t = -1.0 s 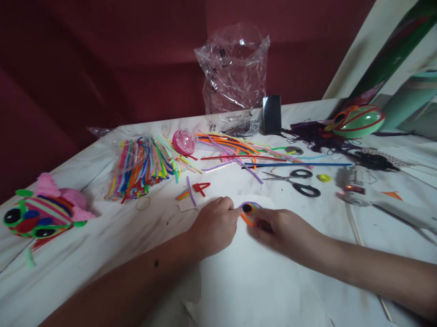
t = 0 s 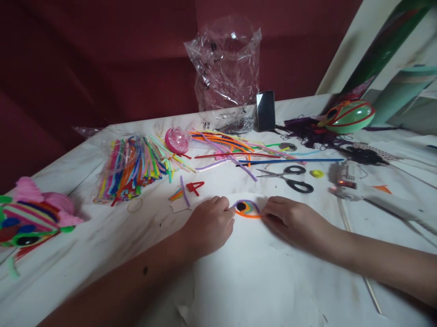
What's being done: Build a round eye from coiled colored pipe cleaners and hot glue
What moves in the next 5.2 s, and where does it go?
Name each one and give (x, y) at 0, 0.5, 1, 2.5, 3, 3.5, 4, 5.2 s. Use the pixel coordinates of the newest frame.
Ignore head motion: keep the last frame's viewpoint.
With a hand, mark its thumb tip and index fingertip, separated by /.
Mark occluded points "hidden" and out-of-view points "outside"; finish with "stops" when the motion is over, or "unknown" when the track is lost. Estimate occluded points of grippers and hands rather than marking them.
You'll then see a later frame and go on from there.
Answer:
left hand: (231, 218)/(232, 219) (231, 218)/(231, 220) (231, 220)/(231, 220) (238, 227)/(245, 215) (248, 226)/(249, 217) (252, 227)/(256, 214) (253, 222)/(257, 211) (225, 203)/(228, 205)
right hand: (266, 214)/(263, 222) (266, 215)/(270, 218) (265, 210)/(266, 211) (264, 210)/(245, 209) (266, 210)/(244, 206) (266, 209)/(249, 206) (267, 207)/(262, 207) (263, 211)/(266, 221)

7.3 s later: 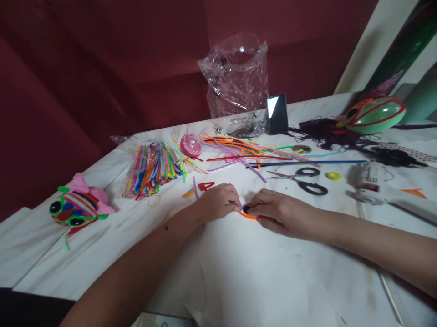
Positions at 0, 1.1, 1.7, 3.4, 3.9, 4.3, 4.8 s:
coiled pipe cleaner eye: (248, 211) (248, 213) (238, 204) (233, 203) (233, 207) (234, 205) (239, 212)
white paper sheet: (263, 271) (256, 270) (261, 254) (247, 241) (256, 254) (258, 253) (266, 261)
black-handled scissors: (300, 179) (300, 179) (300, 179) (300, 179) (306, 183) (311, 188) (274, 213)
short orange pipe cleaner piece: (251, 217) (277, 214) (253, 185) (245, 180) (245, 185) (243, 181) (251, 188)
left hand: (239, 208)/(241, 210) (251, 231)/(254, 194) (245, 207)/(239, 201) (242, 198)/(236, 193) (239, 203)/(239, 197) (239, 201)/(238, 195) (251, 210)/(246, 201)
right hand: (259, 217)/(247, 220) (263, 195)/(257, 194) (258, 195)/(267, 203) (410, 198)/(396, 196) unknown

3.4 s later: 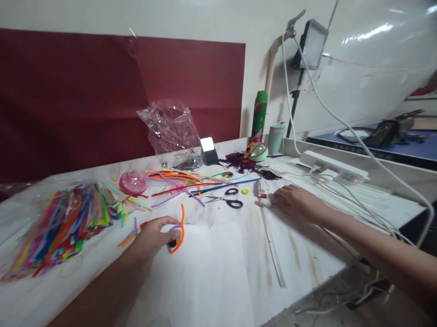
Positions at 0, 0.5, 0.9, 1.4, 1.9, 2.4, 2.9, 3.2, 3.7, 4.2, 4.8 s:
coiled pipe cleaner eye: (175, 240) (176, 244) (177, 241) (180, 248) (180, 249) (180, 249) (177, 245) (176, 247) (176, 248) (176, 244) (177, 248)
white paper sheet: (191, 277) (196, 290) (196, 289) (200, 293) (200, 293) (203, 294) (202, 290) (201, 290) (198, 290) stops
black-handled scissors: (227, 198) (229, 203) (230, 208) (206, 238) (207, 239) (207, 237) (209, 227) (203, 227) (200, 226) stops
short orange pipe cleaner piece: (183, 213) (183, 218) (182, 215) (186, 219) (187, 222) (177, 222) (187, 222) stops
left hand: (182, 231)/(179, 227) (181, 237)/(181, 231) (181, 235)/(181, 229) (189, 241)/(187, 233) (189, 245)/(187, 236) (191, 244)/(187, 237) (186, 237)/(183, 232) (185, 239)/(182, 233) (184, 239)/(182, 233) (181, 234)/(182, 229) (181, 237)/(182, 232)

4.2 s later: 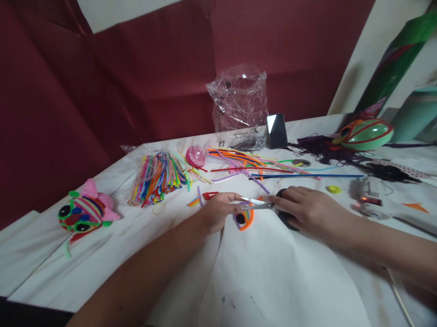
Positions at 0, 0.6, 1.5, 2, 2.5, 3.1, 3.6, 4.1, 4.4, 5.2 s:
white paper sheet: (277, 271) (276, 270) (277, 269) (273, 265) (272, 265) (274, 270) (270, 267) (262, 268) (262, 270) (270, 278)
black-handled scissors: (273, 206) (271, 206) (272, 208) (281, 196) (286, 205) (273, 207) (279, 199) (304, 189) (306, 190) (308, 192)
left hand: (252, 210)/(248, 205) (253, 212)/(249, 207) (254, 213)/(248, 209) (252, 208)/(247, 203) (248, 206)/(244, 199) (250, 210)/(246, 199) (248, 206)/(242, 195) (245, 206)/(241, 191) (244, 205)/(238, 187) (248, 213)/(247, 193)
right hand: (288, 210)/(267, 201) (281, 210)/(266, 201) (282, 209)/(268, 203) (291, 196)/(277, 185) (294, 203)/(277, 194) (284, 208)/(270, 203) (289, 199)/(269, 190) (313, 191)/(295, 187) (320, 187)/(300, 186) (249, 219)/(265, 220)

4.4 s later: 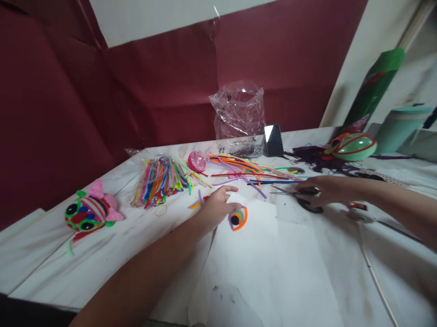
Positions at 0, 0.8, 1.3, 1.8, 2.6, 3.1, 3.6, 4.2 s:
coiled pipe cleaner eye: (238, 218) (240, 226) (241, 226) (241, 227) (254, 222) (253, 222) (249, 216) (250, 217)
white paper sheet: (259, 268) (267, 274) (268, 276) (268, 277) (276, 275) (277, 275) (263, 269) (267, 270)
left hand: (243, 207)/(238, 190) (247, 214)/(247, 196) (246, 216)/(247, 197) (246, 216)/(247, 198) (238, 220)/(237, 206) (246, 224)/(241, 215) (239, 204)/(237, 207) (254, 224)/(251, 215)
right hand: (313, 193)/(295, 192) (248, 219)/(263, 221) (253, 220)/(267, 223) (251, 220)/(266, 223) (274, 216)/(268, 210) (272, 231)/(263, 236) unknown

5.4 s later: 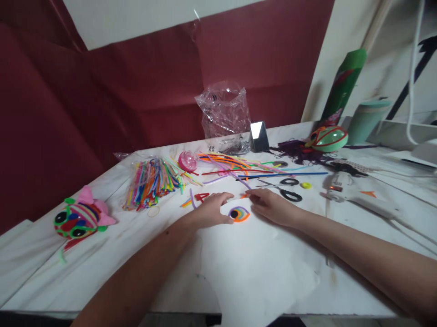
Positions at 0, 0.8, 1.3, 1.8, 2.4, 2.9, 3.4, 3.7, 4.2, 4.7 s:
short orange pipe cleaner piece: (244, 195) (244, 195) (244, 195) (244, 195) (244, 195) (244, 195) (244, 195) (243, 200) (243, 202) (242, 204)
clear glue stick packet: (329, 216) (329, 216) (329, 216) (329, 216) (329, 216) (334, 199) (339, 184) (342, 176) stops
left hand: (233, 222)/(235, 197) (231, 216)/(224, 215) (229, 218)/(227, 217) (227, 215)/(228, 214) (222, 191)/(222, 188) (221, 194)/(222, 193) (215, 200)/(218, 201) (214, 205)/(216, 203) (209, 188)/(213, 185) unknown
right hand: (254, 205)/(244, 195) (248, 214)/(252, 216) (248, 216)/(258, 219) (247, 211)/(258, 217) (350, 193)/(352, 196) unknown

